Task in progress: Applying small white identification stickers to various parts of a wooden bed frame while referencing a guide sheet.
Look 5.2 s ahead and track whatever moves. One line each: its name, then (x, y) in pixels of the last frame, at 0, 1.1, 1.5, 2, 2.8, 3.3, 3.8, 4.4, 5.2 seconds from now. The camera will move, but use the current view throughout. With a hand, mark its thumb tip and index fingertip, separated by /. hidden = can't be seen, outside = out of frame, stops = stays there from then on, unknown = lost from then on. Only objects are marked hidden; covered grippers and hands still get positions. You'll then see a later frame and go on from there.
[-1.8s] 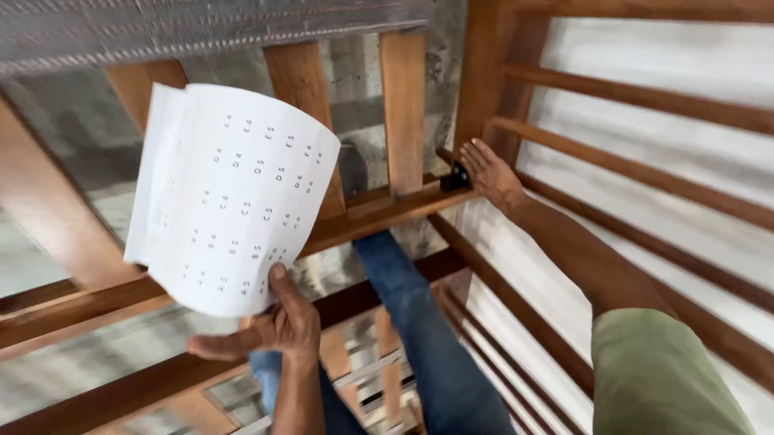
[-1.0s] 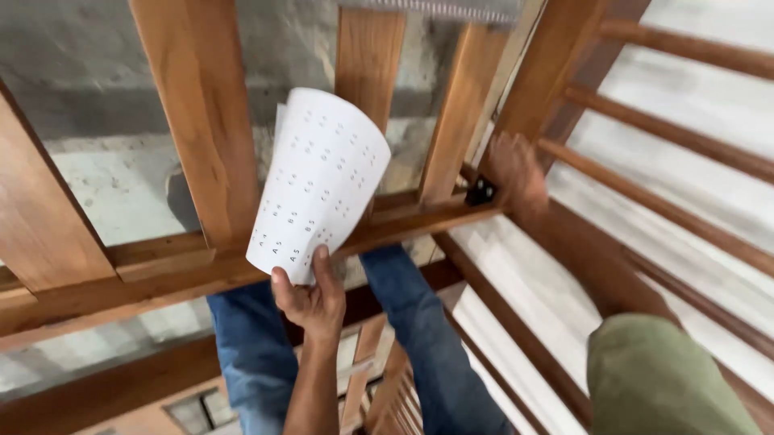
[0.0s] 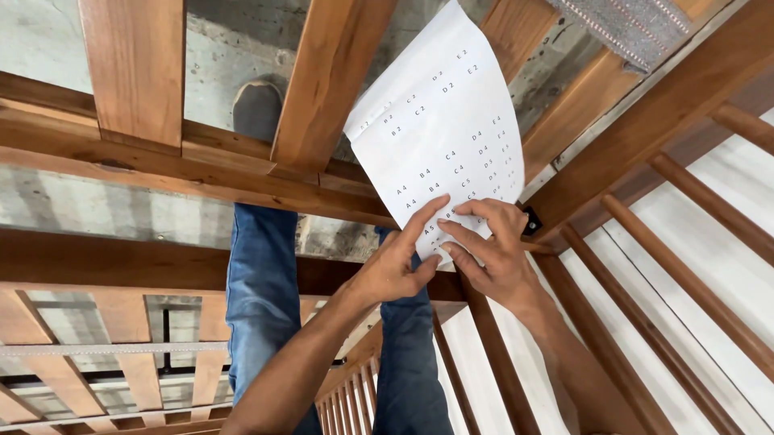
white sheet of printed labels: (440, 133) (402, 120) (395, 116) (398, 110) (401, 108) (409, 102) (414, 107) (419, 111) (430, 113)
small white sticker: hidden hidden hidden hidden hidden hidden hidden (517, 224) (502, 237)
left hand: (434, 261)/(443, 195) (382, 208)/(365, 185) (378, 210)/(362, 168) (380, 209)/(369, 168) (384, 207)/(376, 166) (393, 211)/(385, 169) (394, 220)/(394, 170) (396, 201)/(385, 163) (405, 197)/(392, 158)
right hand: (445, 248)/(441, 227) (389, 205)/(381, 185) (379, 200)/(372, 185) (387, 202)/(382, 190) (391, 199)/(382, 187) (396, 198)/(396, 190) (411, 207)/(418, 199) (524, 218)/(523, 217) (505, 234)/(508, 235)

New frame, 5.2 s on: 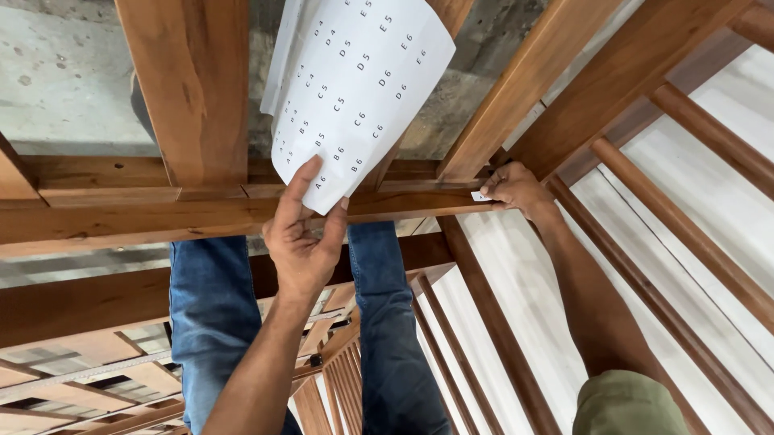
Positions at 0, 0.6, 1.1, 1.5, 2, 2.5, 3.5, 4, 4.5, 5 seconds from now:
white sheet of printed labels: (353, 91) (353, 93) (353, 94) (356, 97) (357, 98) (338, 108) (334, 112) (333, 112) (338, 97) (327, 84)
small white sticker: (480, 196) (479, 194) (479, 195) (480, 196) (524, 177) (534, 171) hidden hidden hidden hidden
left hand: (344, 202)/(315, 160) (343, 203)/(313, 160) (343, 202)/(314, 160) (345, 204)/(315, 161) (341, 202)/(312, 158) (333, 205)/(303, 165) (329, 208)/(298, 166) (327, 206)/(297, 162) (332, 209)/(305, 167) (328, 214)/(315, 178)
right hand: (482, 192)/(486, 193) (479, 190)/(486, 191) (479, 192)/(487, 193) (485, 192)/(489, 192) (538, 171)/(536, 165) (531, 168)/(533, 147) (536, 157)/(535, 139) (538, 161)/(540, 152) (535, 203)/(524, 159) (540, 192)/(527, 154)

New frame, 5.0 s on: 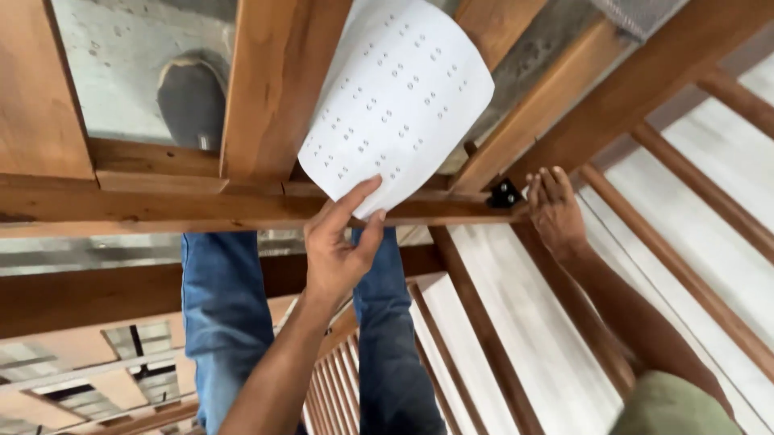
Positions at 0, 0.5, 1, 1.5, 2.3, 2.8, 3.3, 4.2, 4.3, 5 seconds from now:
white sheet of printed labels: (394, 99) (420, 122) (408, 125) (404, 121) (381, 118) (388, 117) (404, 124) (396, 117) (395, 116) (399, 127)
small white sticker: hidden hidden hidden hidden hidden hidden hidden (386, 230) (389, 233) (499, 208)
left hand: (379, 215)/(374, 181) (415, 254)/(425, 211) (413, 240)/(405, 209) (402, 241)/(370, 191) (379, 229)/(337, 189) (373, 237)/(356, 177) (369, 262)/(365, 172) (375, 245)/(367, 172) (376, 245)/(368, 173) (378, 237)/(360, 169)
right hand: (539, 209)/(529, 175) (537, 250)/(523, 228) (433, 227)/(420, 209) (405, 251)/(384, 232) (380, 232)/(359, 220) (379, 230)/(368, 220) (389, 219)/(377, 217) (403, 230)/(383, 236) (407, 232)/(394, 235) (501, 206)/(502, 191)

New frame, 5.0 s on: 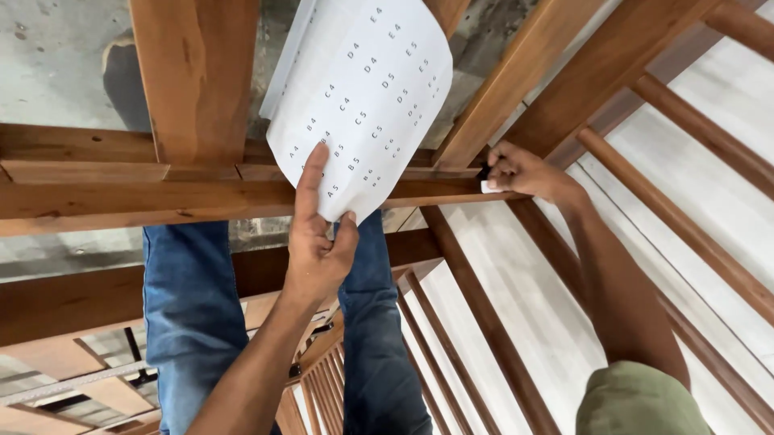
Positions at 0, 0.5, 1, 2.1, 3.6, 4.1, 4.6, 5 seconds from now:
small white sticker: (490, 186) (478, 184) (504, 183) (505, 189) (488, 190) (479, 184) (468, 186) (466, 186)
left hand: (348, 223)/(318, 147) (354, 219)/(324, 146) (355, 213)/(330, 154) (363, 219)/(391, 180) stops
right hand: (491, 183)/(492, 167) (475, 184)/(486, 169) (506, 180)/(503, 178) (510, 184)/(505, 187) (488, 191)/(496, 165) (481, 181)/(487, 154) (470, 185)/(481, 156) (467, 186)/(481, 154)

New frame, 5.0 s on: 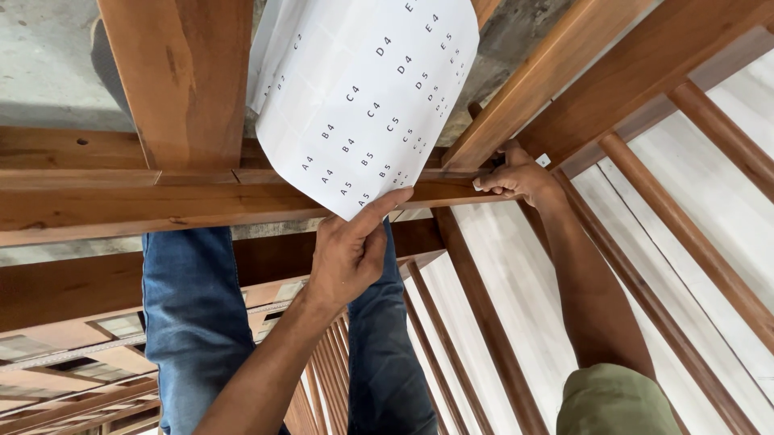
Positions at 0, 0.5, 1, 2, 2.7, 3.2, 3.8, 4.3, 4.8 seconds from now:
white sheet of printed labels: (363, 87) (363, 87) (363, 84) (361, 89) (358, 91) (356, 90) (354, 86) (344, 83) (352, 96)
left hand: (372, 228)/(402, 188) (373, 224)/(402, 186) (370, 224)/(402, 186) (362, 230)/(397, 192) (362, 239)/(395, 198) (359, 233)/(391, 196) (351, 235)/(386, 201) (340, 242)/(372, 206) (349, 242)/(380, 210)
right hand: (478, 186)/(497, 150) (482, 188)/(500, 147) (482, 188)/(496, 140) (502, 223)/(521, 178) (487, 230)/(503, 181) (485, 226)/(490, 180) (480, 227)/(491, 182) (487, 237)/(498, 190) (493, 216)/(498, 176)

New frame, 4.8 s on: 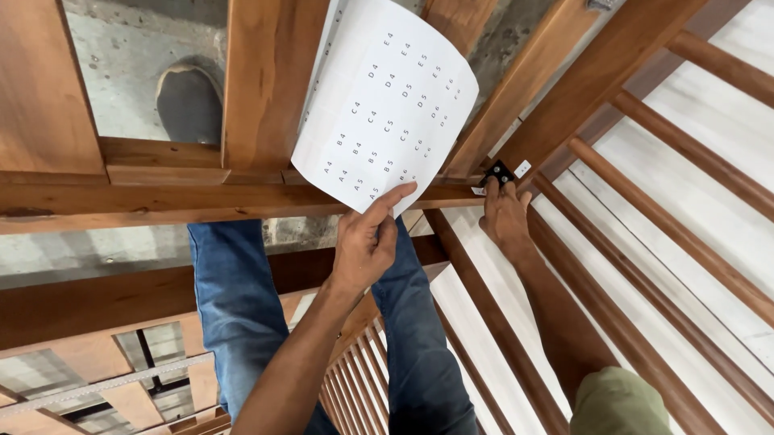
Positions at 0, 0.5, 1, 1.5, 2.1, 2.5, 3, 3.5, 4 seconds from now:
white sheet of printed labels: (385, 104) (381, 98) (381, 102) (380, 103) (380, 110) (383, 105) (383, 108) (392, 212) outside
left hand: (383, 217)/(409, 184) (382, 216)/(407, 182) (379, 220)/(405, 184) (379, 220)/(406, 185) (380, 222)/(408, 186) (382, 220)/(409, 184) (378, 218)/(406, 183) (377, 300)/(386, 283) outside
right hand: (490, 217)/(490, 182) (484, 218)/(485, 179) (492, 211)/(485, 184) (496, 208)/(484, 183) (495, 213)/(481, 188) (494, 210)/(481, 184) (491, 224)/(478, 187) (506, 235)/(478, 213) outside/(559, 375)

